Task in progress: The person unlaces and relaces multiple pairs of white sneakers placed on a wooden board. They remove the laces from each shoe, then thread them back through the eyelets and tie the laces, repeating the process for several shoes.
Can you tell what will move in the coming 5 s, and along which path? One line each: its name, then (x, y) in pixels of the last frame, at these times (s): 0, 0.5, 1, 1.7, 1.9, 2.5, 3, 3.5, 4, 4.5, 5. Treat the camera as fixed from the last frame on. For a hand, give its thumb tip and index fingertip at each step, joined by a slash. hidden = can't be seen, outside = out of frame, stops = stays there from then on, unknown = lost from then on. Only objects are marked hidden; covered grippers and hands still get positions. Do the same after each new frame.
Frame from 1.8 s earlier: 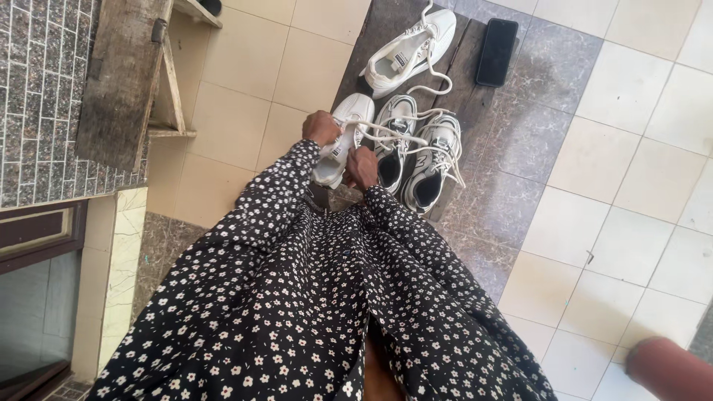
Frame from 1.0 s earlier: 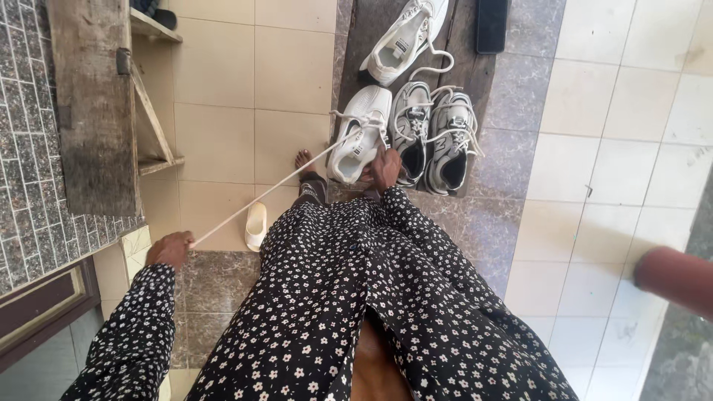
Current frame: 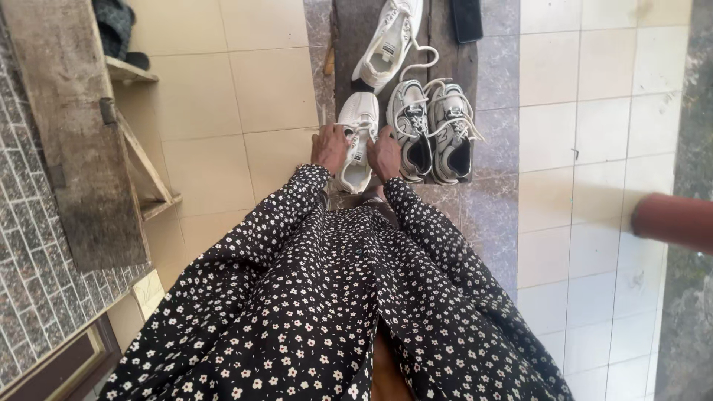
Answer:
white sneaker with black swoosh: (358, 141) (354, 143) (362, 140) (363, 144) (371, 142) (371, 142) (368, 127) (367, 131) (364, 133) (371, 139) (375, 133)
white shoelace: (358, 129) (352, 135) (361, 128) (362, 110) (377, 110) (422, 78) (365, 102) (366, 105) (368, 103) (378, 116) (411, 195)
left hand: (350, 140)/(341, 131) (341, 146)/(341, 154) (353, 94)/(352, 98) outside (440, 29)/(445, 11) (431, 73)/(427, 71) (378, 129)/(380, 130) (380, 131)/(376, 129) (374, 136)/(375, 133) (383, 139)/(375, 130) (384, 132)/(373, 127)
right hand: (371, 137)/(383, 133) (378, 137)/(380, 131) (380, 143)/(386, 133) (381, 132)/(392, 120) (468, 68)/(437, 70) (444, 99)/(439, 92) (383, 105)/(385, 100) (382, 109)/(384, 105) (380, 122)/(388, 119) (404, 152)/(407, 151) (470, 322)/(470, 328)

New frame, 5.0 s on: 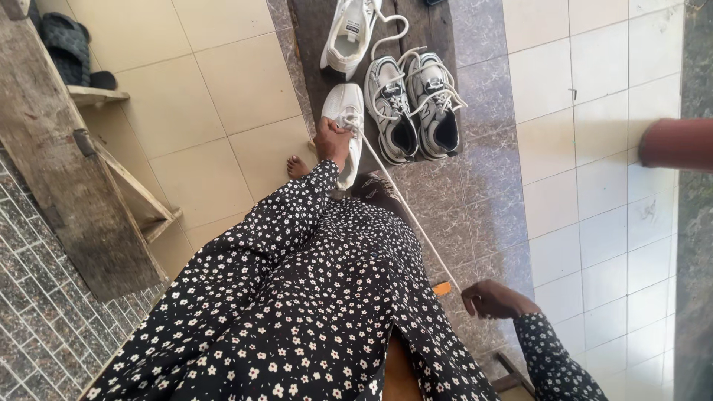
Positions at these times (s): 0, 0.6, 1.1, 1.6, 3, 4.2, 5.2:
white sneaker with black swoosh: (343, 131) (347, 147) (347, 150) (339, 146) (348, 142) (343, 145) (335, 148)
white shoelace: (392, 187) (451, 192) (463, 183) (371, 142) (369, 123) (370, 133) (328, 147)
left hand: (351, 132)/(338, 130) (357, 137)/(363, 135) (340, 131)/(347, 117) (337, 144)/(335, 146) (343, 146)/(335, 144) (344, 163)/(341, 159) (299, 147)/(297, 169)
right hand: (471, 304)/(472, 310) (541, 260)/(537, 260) (556, 205)/(546, 209) (361, 125)/(362, 121) (357, 152)/(374, 154) (365, 155)/(364, 149) (353, 158)/(361, 151)

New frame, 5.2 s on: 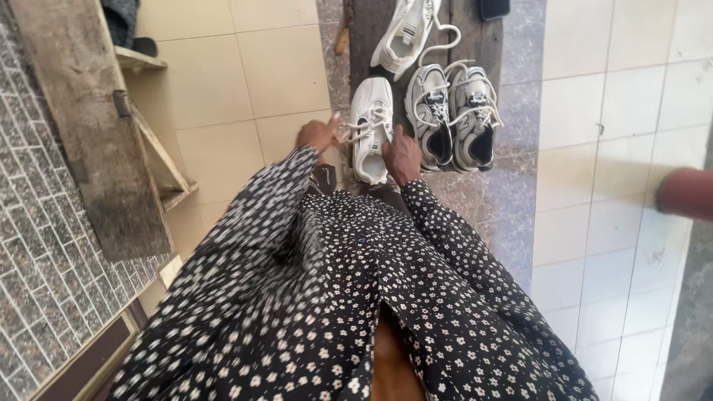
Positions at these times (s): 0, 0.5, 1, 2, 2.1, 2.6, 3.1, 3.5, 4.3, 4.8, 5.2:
white sneaker with black swoosh: (371, 129) (375, 127) (447, 148) (400, 125) (400, 124) (392, 126) (387, 130) (400, 134) (408, 137) (415, 141) (407, 137)
white shoelace: (363, 127) (370, 114) (439, 127) (399, 96) (400, 95) (389, 95) (386, 100) (434, 172) (484, 204) (550, 163) (439, 139)
left hand: (335, 122)/(328, 143) (341, 41)/(354, 61) (494, 69)/(490, 54) (408, 126)/(403, 130) (409, 126)/(404, 129) (403, 132)/(401, 131) (399, 136)/(398, 130) (398, 133)/(385, 129) (403, 114)/(385, 75) (392, 132)/(385, 134) (397, 143)/(394, 144)
right hand: (389, 142)/(397, 137) (397, 139)/(401, 131) (517, 76)/(499, 66) (408, 99)/(407, 96) (408, 100)/(408, 96) (402, 114)/(408, 110) (406, 133)/(411, 113) (494, 256)/(501, 260) (589, 309)/(577, 311) (712, 197)/(694, 192) (482, 120)/(480, 108)

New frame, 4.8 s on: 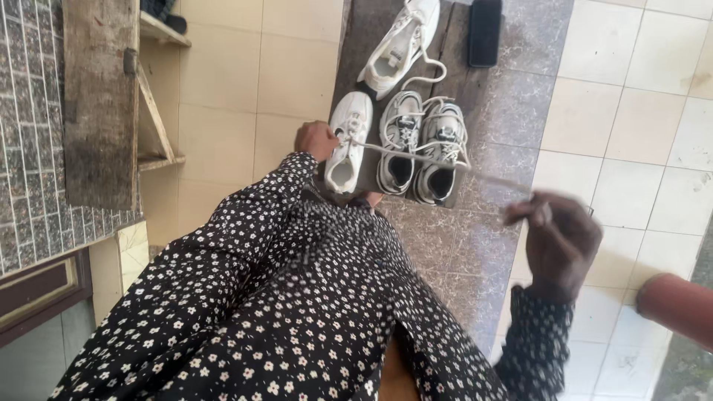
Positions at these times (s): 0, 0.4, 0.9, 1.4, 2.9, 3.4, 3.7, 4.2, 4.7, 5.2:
white sneaker with black swoosh: (348, 143) (339, 136) (334, 135) (335, 137) (342, 137) (341, 137) (341, 137) (346, 136) (350, 144) (350, 144)
white shoelace: (412, 157) (347, 132) (344, 129) (343, 128) (366, 132) (309, 157) (297, 179) (348, 132) (358, 128) (366, 95)
left hand: (336, 135)/(331, 136) (338, 145)/(334, 145) (335, 143)/(333, 142) (337, 144)/(333, 142) (334, 152)/(333, 152) (247, 178)/(244, 183) (183, 231)/(184, 233) (327, 133)/(321, 146) (378, 80)/(375, 90) (373, 91)/(367, 92)
right hand: (545, 212)/(532, 206) (384, 120)/(386, 111) (346, 133)/(345, 132) (343, 138)/(343, 135) (344, 159)/(362, 154) (365, 152)/(368, 148) (366, 152)/(368, 146) (353, 154)/(365, 142) (399, 117)/(388, 106) (376, 128)/(377, 134)

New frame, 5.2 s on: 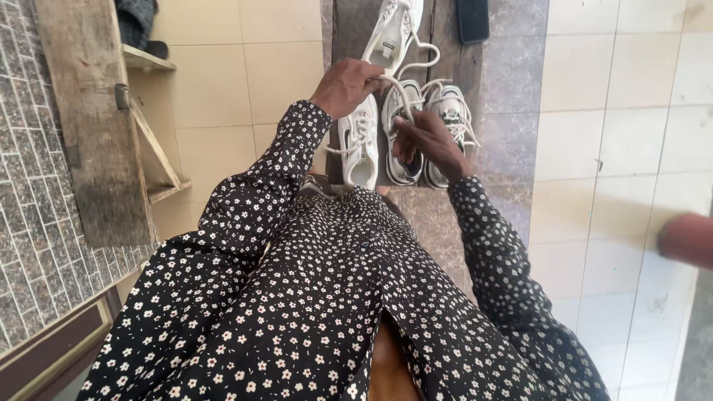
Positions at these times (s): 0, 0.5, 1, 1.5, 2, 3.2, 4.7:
white sneaker with black swoosh: (360, 141) (360, 141) (355, 124) (354, 126) (358, 125) (352, 130) (392, 124)
white shoelace: (379, 89) (364, 90) (356, 97) (355, 98) (358, 100) (354, 118) (383, 129)
left hand: (385, 83)/(378, 85) (346, 91)/(353, 81) (372, 139)/(361, 142) (368, 141)/(360, 137) (372, 142)/(364, 138) (369, 145)/(361, 144) (304, 86)/(300, 83)
right hand: (395, 122)/(395, 128) (372, 100)/(375, 101) (368, 105)/(366, 91) (365, 105)/(360, 93) (362, 110)/(363, 97) (384, 158)/(386, 148) (488, 175)/(475, 166)

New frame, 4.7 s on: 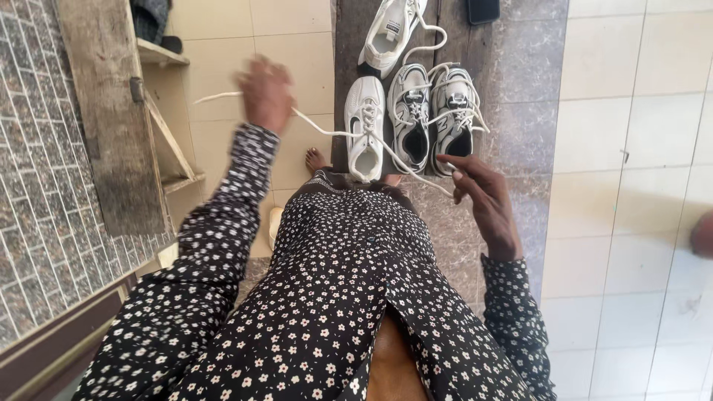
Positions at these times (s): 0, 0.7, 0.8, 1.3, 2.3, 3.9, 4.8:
white sneaker with black swoosh: (364, 129) (359, 125) (363, 132) (365, 137) (360, 132) (352, 131) (351, 135)
white shoelace: (362, 134) (364, 137) (367, 141) (365, 128) (363, 139) (316, 159) (335, 109)
left hand: (293, 94)/(289, 92) (359, 145)/(355, 145) (359, 146)/(356, 145) (354, 146)/(351, 145) (345, 138)/(344, 136) (223, 167)/(223, 168) (321, 0)/(330, 28)
right hand: (455, 176)/(443, 168) (402, 192)/(406, 191) (386, 166)/(388, 163) (365, 149)/(368, 148) (368, 170)/(384, 187) (374, 157)/(378, 152) (370, 151)/(377, 154)

